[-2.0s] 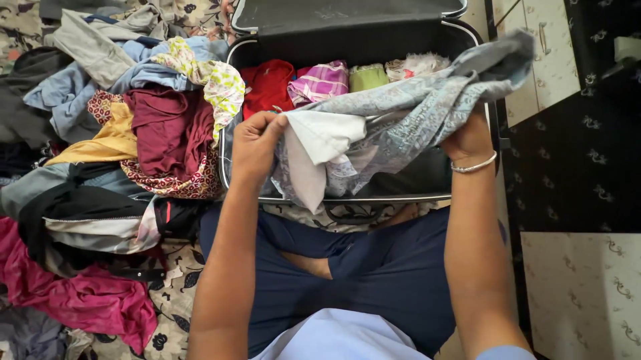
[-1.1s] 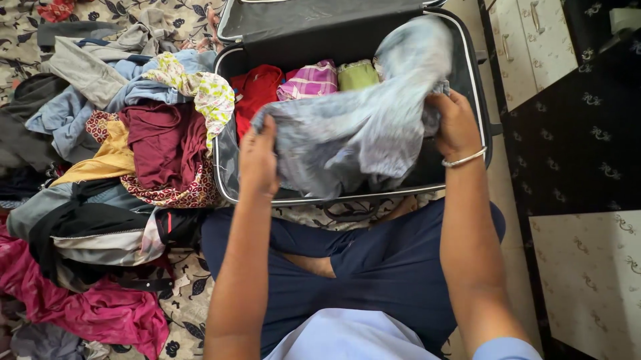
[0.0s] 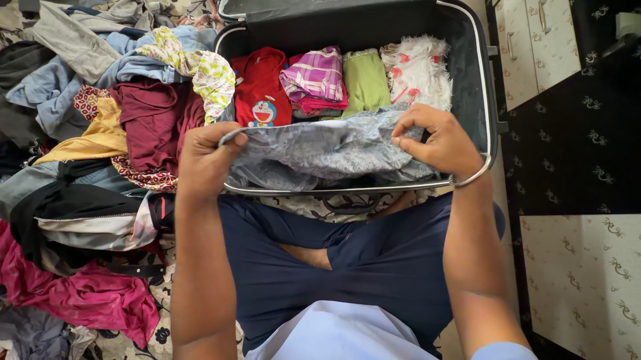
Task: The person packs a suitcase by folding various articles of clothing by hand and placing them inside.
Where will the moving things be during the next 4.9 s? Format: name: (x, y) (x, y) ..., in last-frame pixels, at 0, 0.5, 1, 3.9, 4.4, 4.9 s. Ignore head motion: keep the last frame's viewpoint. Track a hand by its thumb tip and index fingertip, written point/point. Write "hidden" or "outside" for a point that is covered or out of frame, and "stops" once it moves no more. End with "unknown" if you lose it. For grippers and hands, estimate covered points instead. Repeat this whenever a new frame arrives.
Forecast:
light blue patterned button-up shirt: (325, 150) (345, 149) (343, 149) hidden (325, 110) (318, 98)
left hand: (252, 144)/(254, 142) (308, 185)/(313, 182) (267, 149)/(273, 140) unknown
right hand: (394, 145)/(391, 132) (354, 181)/(341, 172) (406, 145)/(419, 140) unknown

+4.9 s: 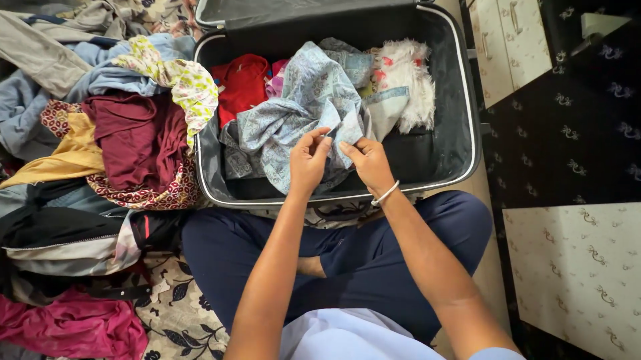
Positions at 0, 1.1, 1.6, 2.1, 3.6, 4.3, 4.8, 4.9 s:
left hand: (330, 141)/(327, 131) (322, 146)/(316, 147) (334, 151)/(329, 151) (327, 148)/(322, 148) (327, 150)/(325, 149) (325, 153)/(324, 154) stops
right hand: (344, 146)/(341, 145) (342, 147)/(341, 140) (345, 143)/(344, 138) (334, 151)/(334, 146) (339, 152)/(335, 146) (329, 155)/(332, 148) stops

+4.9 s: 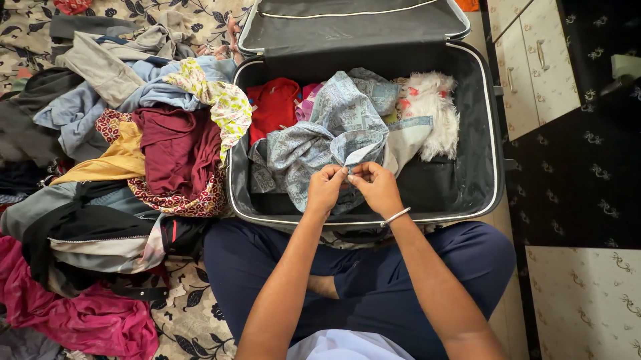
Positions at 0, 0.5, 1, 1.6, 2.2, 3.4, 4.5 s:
left hand: (345, 169)/(348, 174) (346, 168)/(345, 175) (346, 166)/(347, 174) (367, 195)/(363, 193) (330, 164)/(326, 156) (336, 172)/(343, 167) (325, 150)/(336, 155)
right hand: (351, 178)/(354, 172) (354, 175)/(354, 174) (354, 172)/(355, 171) (397, 152)/(381, 154) (383, 175)/(377, 169) (414, 141)/(410, 139) (402, 144)/(396, 139)

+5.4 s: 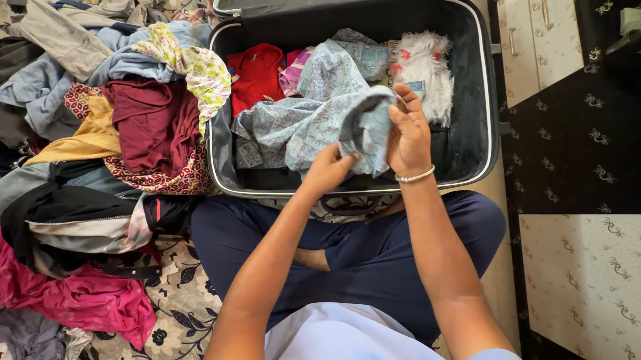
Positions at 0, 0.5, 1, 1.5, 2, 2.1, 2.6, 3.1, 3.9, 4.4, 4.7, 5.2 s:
left hand: (360, 158)/(353, 156) (322, 103)/(327, 105) (346, 115)/(339, 103) (317, 114)/(327, 119) (340, 138)/(331, 127) (332, 124)/(328, 124) (362, 152)/(353, 138) (353, 138)/(339, 130) (347, 138)/(344, 142) (349, 137)/(343, 136) (343, 135)/(337, 136) (336, 136)/(334, 136)
right hand: (394, 108)/(396, 85) (345, 148)/(356, 132) (378, 118)/(373, 116) (391, 110)/(388, 110) (388, 108)/(385, 109) (388, 108)/(386, 109) (381, 111)/(378, 112) (381, 113)/(377, 112) (367, 123)/(364, 124) (353, 142)/(348, 126) (350, 143)/(346, 129) (370, 127)/(364, 127)

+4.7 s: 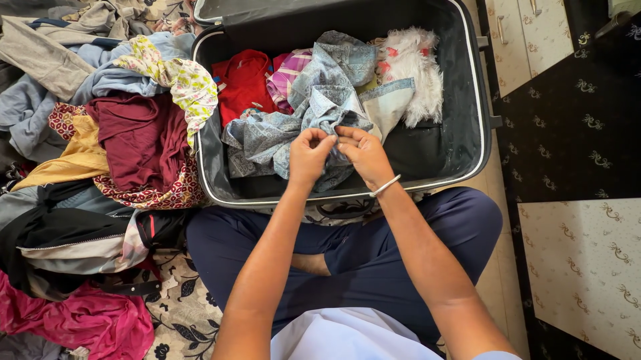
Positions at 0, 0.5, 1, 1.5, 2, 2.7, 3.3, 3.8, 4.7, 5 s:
left hand: (333, 137)/(328, 139) (327, 139)/(324, 139) (332, 143)/(329, 139) (339, 149)/(334, 145) (336, 146)/(333, 141) stops
right hand: (340, 145)/(337, 131) (360, 128)/(354, 128) (361, 127)/(355, 128) (350, 136)/(345, 131) (346, 143)/(347, 141) (342, 142)/(345, 143) (345, 140)/(348, 142) (343, 148)/(344, 143) (337, 151)/(339, 143) (337, 149)/(339, 141)

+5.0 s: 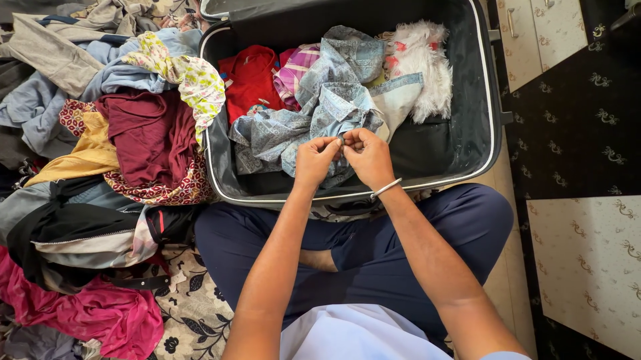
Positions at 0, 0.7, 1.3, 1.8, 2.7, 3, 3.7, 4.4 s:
left hand: (338, 141)/(340, 141) (338, 143)/(340, 141) (340, 143)/(339, 142) (338, 144)/(339, 142) (335, 140)/(339, 143) (337, 140)/(336, 144) (334, 140)/(333, 144) (308, 128)/(317, 129)
right hand: (343, 147)/(344, 139) (350, 142)/(349, 139) (351, 144)/(347, 140) (345, 145)/(347, 141) (343, 146)/(345, 141) (345, 146)/(345, 140) (345, 143)/(339, 138) (336, 165)/(347, 153)

